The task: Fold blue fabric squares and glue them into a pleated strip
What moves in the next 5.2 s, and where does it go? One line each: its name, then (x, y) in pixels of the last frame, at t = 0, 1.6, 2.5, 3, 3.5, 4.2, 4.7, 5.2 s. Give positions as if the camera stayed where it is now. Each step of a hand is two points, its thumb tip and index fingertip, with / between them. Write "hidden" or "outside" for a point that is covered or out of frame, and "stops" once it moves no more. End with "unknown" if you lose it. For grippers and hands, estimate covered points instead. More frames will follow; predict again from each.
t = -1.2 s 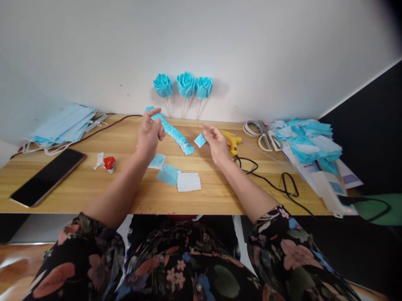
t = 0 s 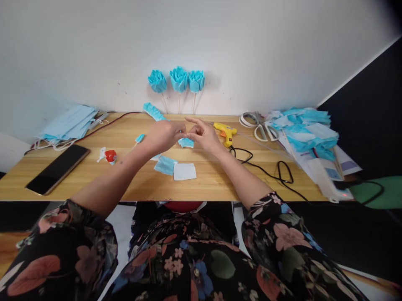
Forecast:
small folded blue fabric piece: (189, 142) (197, 131) (197, 131) (196, 132) (187, 138) (184, 138) (180, 128) (174, 125)
right hand: (184, 135)/(183, 119) (196, 122)/(196, 117) (197, 121)/(196, 117) (196, 122)/(195, 118) (185, 128)/(184, 124) (182, 126)/(182, 121) (196, 119)/(197, 131) (198, 120)/(197, 132)

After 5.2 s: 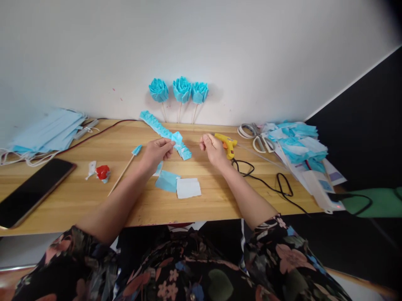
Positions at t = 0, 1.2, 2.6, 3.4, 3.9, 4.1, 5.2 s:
small folded blue fabric piece: (177, 139) (181, 139) (189, 147) (189, 148) (184, 148) (188, 147) (191, 151)
left hand: (177, 143)/(172, 149) (180, 144)/(175, 151) (188, 153)/(182, 158) (183, 151)/(185, 152) (181, 150)/(183, 147) (186, 150)/(185, 152) (187, 154)/(183, 156)
right hand: (203, 134)/(201, 145) (199, 139)/(198, 127) (186, 152)/(186, 134) (194, 147)/(193, 147) (193, 150)/(191, 151) (197, 143)/(194, 137) (188, 152)/(185, 139)

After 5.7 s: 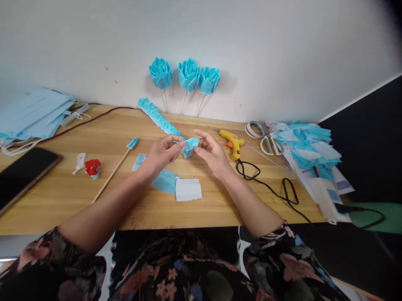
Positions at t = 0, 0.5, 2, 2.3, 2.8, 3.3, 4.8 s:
small folded blue fabric piece: (191, 144) (185, 137) (143, 109) (162, 118) (166, 121) (168, 121) (178, 130)
yellow hot glue gun: (234, 141) (234, 141) (234, 141) (234, 141) (234, 141) (235, 141) (217, 137)
left hand: (186, 143)/(184, 146) (182, 144)/(178, 146) (149, 117)/(141, 127) (164, 128)/(158, 134) (166, 130)/(160, 135) (168, 132)/(162, 136) (177, 138)/(173, 141)
right hand: (193, 148)/(192, 131) (198, 143)/(195, 128) (238, 187)/(233, 189) (226, 160)/(218, 159) (243, 151)/(247, 157) (234, 151)/(238, 150) (217, 144)/(210, 150)

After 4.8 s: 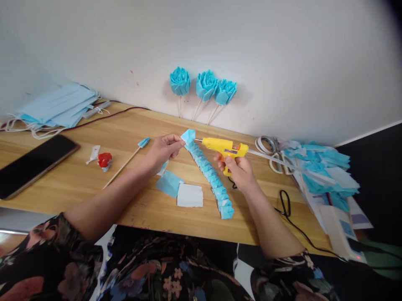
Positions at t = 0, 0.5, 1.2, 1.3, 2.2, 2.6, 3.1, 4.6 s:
small folded blue fabric piece: (188, 136) (189, 137) (191, 139) (191, 139) (191, 140) (190, 140) (183, 130) (184, 133)
yellow hot glue gun: (227, 149) (223, 152) (223, 153) (223, 153) (229, 149) (228, 151) (248, 145) (246, 156)
left hand: (186, 143)/(182, 146) (187, 145)/(183, 147) (187, 147)/(184, 148) (187, 147)/(184, 149) (188, 146)/(184, 149) (189, 147)/(184, 149) (181, 139)/(175, 142) (181, 140)/(178, 141)
right hand: (225, 155)/(217, 160) (219, 158)/(214, 164) (218, 159)/(216, 166) (219, 159)/(217, 166) (223, 156)/(224, 166) (219, 158)/(217, 158) (243, 143)/(242, 153) (196, 144)/(197, 144)

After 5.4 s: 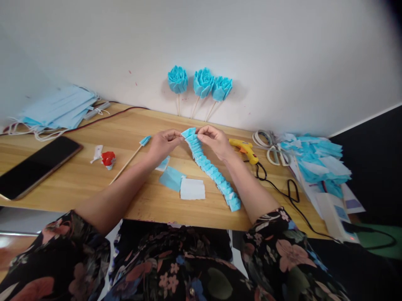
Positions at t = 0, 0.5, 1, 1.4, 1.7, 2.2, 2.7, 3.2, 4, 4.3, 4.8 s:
right hand: (197, 136)/(199, 137) (198, 135)/(200, 136) (198, 133)/(201, 135) (196, 134)/(198, 129) (193, 137)/(192, 123) (191, 141)/(189, 125) (192, 138)/(191, 122) (197, 133)/(193, 122) (195, 137)/(189, 126) (190, 141)/(187, 127) (192, 140)/(188, 126)

